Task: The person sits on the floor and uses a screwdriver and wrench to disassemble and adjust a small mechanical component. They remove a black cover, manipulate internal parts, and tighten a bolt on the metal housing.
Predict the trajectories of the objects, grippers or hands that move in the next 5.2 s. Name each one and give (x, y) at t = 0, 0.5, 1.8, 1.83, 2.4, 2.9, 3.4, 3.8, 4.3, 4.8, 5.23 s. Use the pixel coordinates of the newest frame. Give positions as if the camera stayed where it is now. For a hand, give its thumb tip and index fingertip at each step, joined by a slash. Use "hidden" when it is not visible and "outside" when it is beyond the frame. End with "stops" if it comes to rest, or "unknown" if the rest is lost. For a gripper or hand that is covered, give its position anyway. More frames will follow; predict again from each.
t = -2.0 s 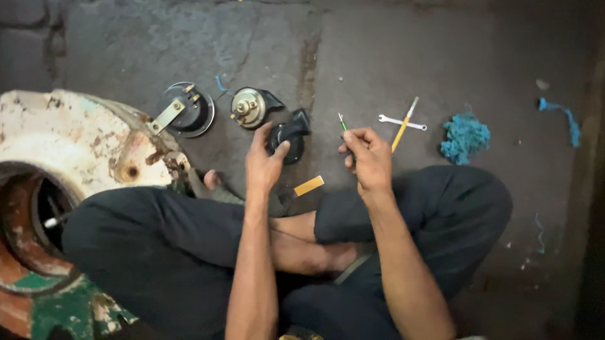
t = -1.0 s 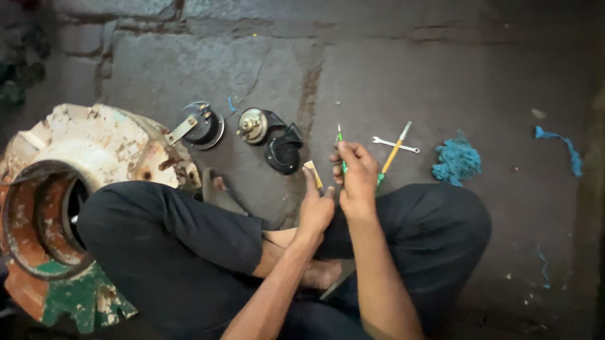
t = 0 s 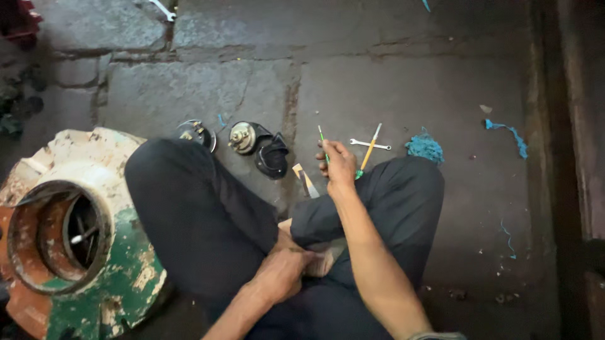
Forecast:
black snail horn with metal housing: (272, 159) (272, 159) (272, 159) (272, 159) (282, 157) (286, 148) (289, 144) (289, 146) (286, 148) (283, 145) (281, 146)
small green screwdriver: (324, 147) (309, 153) (289, 161) (293, 162) (300, 161) stops
small silver bolt: (313, 133) (313, 133) (313, 133) (313, 133) hidden hidden (299, 129) (291, 136) (286, 133) stops
left hand: (295, 270)/(312, 260) (298, 283)/(316, 272) (270, 164)/(271, 154) (270, 156)/(268, 146) (282, 157)/(272, 127) (283, 149)/(285, 121) (285, 135)/(285, 120) (286, 134)/(289, 125) (285, 134)/(289, 123) (280, 133)/(287, 117) (281, 136)/(288, 114)
right hand: (326, 142)/(322, 145) (317, 145)/(314, 148) (320, 172)/(318, 164) (324, 174)/(321, 166) (316, 142)/(318, 137) (315, 149)/(308, 141) (308, 129)/(305, 125) (298, 136)/(294, 129) stops

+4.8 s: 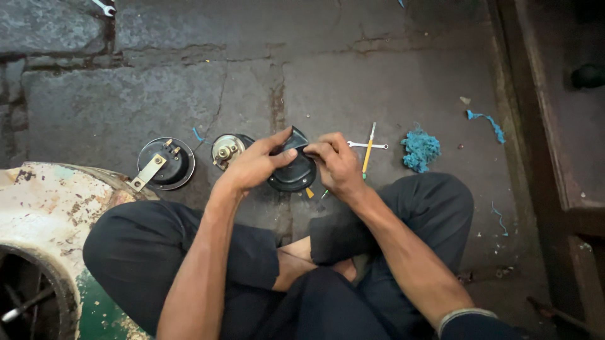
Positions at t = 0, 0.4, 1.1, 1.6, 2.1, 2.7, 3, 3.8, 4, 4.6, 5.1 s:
black snail horn with metal housing: (293, 165) (296, 168) (295, 167) (296, 168) (297, 168) (297, 168) (296, 166) (304, 162) (309, 164) (313, 161) (302, 157)
left hand: (294, 154)/(290, 131) (300, 159)/(296, 130) (299, 157)/(296, 130) (300, 159)/(297, 129) (301, 160)/(297, 130) (302, 160)/(297, 130) (299, 156)/(294, 129) (301, 147)/(301, 125) (302, 142)/(300, 131) (326, 166)/(310, 145) (308, 152)/(302, 141)
right hand: (311, 155)/(309, 148) (316, 160)/(312, 153) (322, 155)/(315, 147) (320, 160)/(314, 151) (320, 161)/(314, 155) (322, 163)/(313, 155) (321, 158)/(315, 149) (323, 155)/(320, 145) (322, 154)/(321, 148) (326, 151)/(325, 147) (319, 139)/(316, 136)

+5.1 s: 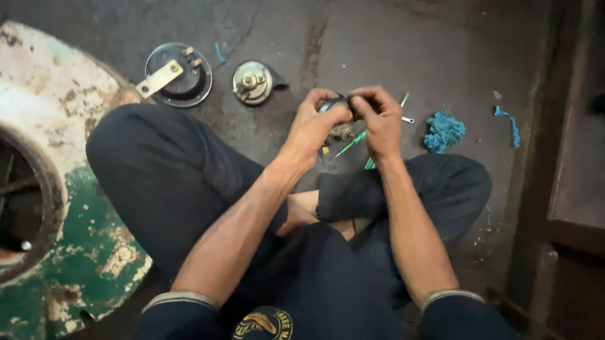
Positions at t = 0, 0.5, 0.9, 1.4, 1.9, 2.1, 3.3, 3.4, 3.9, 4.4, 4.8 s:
black snail horn with metal housing: (337, 118) (319, 126) (322, 131) (326, 135) (333, 137) (344, 151) (352, 146) (369, 155) (381, 170) (374, 174) (358, 161)
tiny metal nut: (344, 65) (344, 65) (361, 74) (392, 90) (440, 116) (410, 114) hidden hidden hidden hidden (369, 156)
left hand: (347, 113)/(339, 100) (314, 122)/(310, 100) (293, 120)/(307, 108) (289, 118)/(313, 109) (315, 133)/(318, 116) (327, 143)/(329, 127) (356, 165)/(357, 140) (360, 168)/(360, 144) (378, 187)/(377, 164) (356, 169)/(361, 156) (351, 163)/(352, 150)
right hand: (358, 102)/(355, 98) (363, 84)/(362, 83) (344, 75)/(349, 54) (349, 96)/(348, 80) (450, 107)/(471, 105) (415, 117)/(435, 111) (429, 108)/(449, 99) (438, 106)/(461, 97) (410, 109)/(422, 99) (409, 133)/(427, 119) (378, 161)/(391, 145)

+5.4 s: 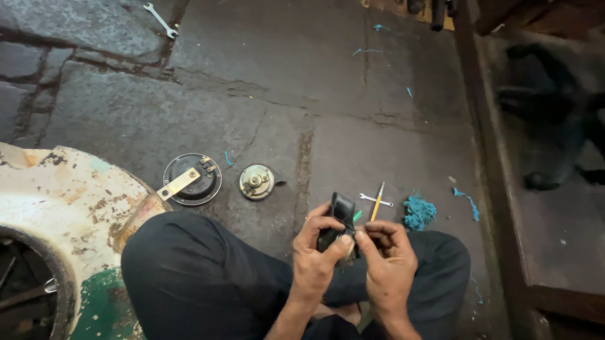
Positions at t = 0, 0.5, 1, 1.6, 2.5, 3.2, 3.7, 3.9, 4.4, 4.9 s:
black snail horn with metal housing: (337, 231) (341, 235) (342, 236) (344, 235) (347, 241) (346, 246) (345, 245) (345, 246) (340, 244) (337, 244)
left hand: (347, 239)/(342, 228) (346, 240)/(343, 230) (347, 241)/(344, 231) (352, 242)/(347, 231) (345, 245)/(343, 234) (337, 246)/(337, 236) (336, 244)/(334, 234) stops
right hand: (362, 234)/(371, 225) (361, 235)/(369, 226) (361, 240)/(367, 232) (366, 236)/(373, 224) (367, 237)/(365, 226) (362, 233)/(362, 231) (362, 233)/(358, 233) (359, 234)/(359, 234) (350, 236)/(351, 237) (349, 241)/(350, 239)

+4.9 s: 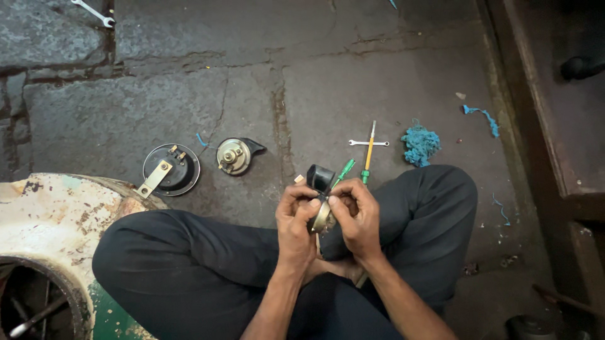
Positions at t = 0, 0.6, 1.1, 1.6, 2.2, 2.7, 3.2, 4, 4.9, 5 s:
black snail horn with metal housing: (321, 205) (326, 205) (326, 203) (297, 201) (190, 186) (255, 181) (260, 176) (275, 183) (286, 181) (290, 182)
small silver wrench: (369, 143) (369, 143) (369, 143) (369, 143) (374, 141) (378, 140) (383, 127) (369, 176) (355, 155) (343, 145)
left hand: (316, 204)/(312, 197) (322, 205)/(318, 195) (323, 207)/(319, 197) (267, 193)/(282, 183) (165, 183)/(193, 164) (237, 175)/(244, 160) (265, 193)/(254, 162) (289, 199)/(276, 166) (306, 199)/(290, 169) (306, 201)/(291, 171)
right hand: (333, 199)/(334, 197) (338, 190)/(337, 195) (339, 196)/(338, 196) (334, 158)/(339, 153) (372, 167)/(371, 153) (380, 153)/(385, 143) (384, 126)/(382, 123) (370, 171)/(360, 176) (342, 153)/(336, 156) (349, 129)/(336, 139)

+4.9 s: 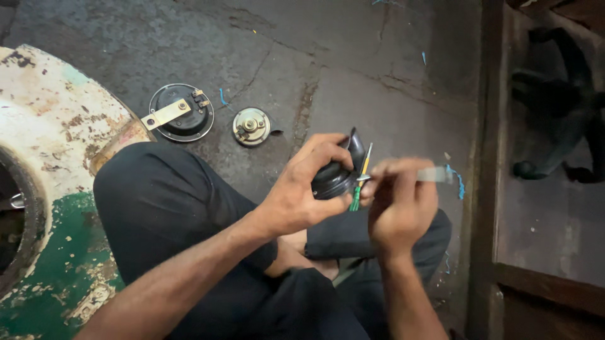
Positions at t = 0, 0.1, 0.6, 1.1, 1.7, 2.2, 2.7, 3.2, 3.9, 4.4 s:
black snail horn with metal housing: (336, 173) (340, 175) (340, 176) (333, 177) (340, 183) (338, 184) (338, 184) (335, 183) (342, 187) (335, 184)
small silver wrench: (405, 176) (387, 162) (397, 209) (377, 176) (386, 176) (387, 221) (396, 215) (403, 199) (401, 219) (381, 185)
left hand: (347, 199)/(348, 163) (348, 201)/(349, 165) (347, 203)/(348, 167) (345, 206)/(347, 169) (343, 209)/(348, 174) (343, 210)/(347, 175) (345, 212)/(348, 177) (340, 213)/(346, 178) (346, 218)/(350, 181) (345, 216)/(349, 180)
right hand: (406, 170)/(393, 169) (408, 151)/(390, 154) (388, 199)/(380, 194) (400, 167)/(383, 167) (402, 168)/(388, 171) (391, 202)/(381, 201) (392, 209)/(380, 207) (411, 199)/(393, 199) (395, 212)/(386, 210) (403, 176)/(389, 178)

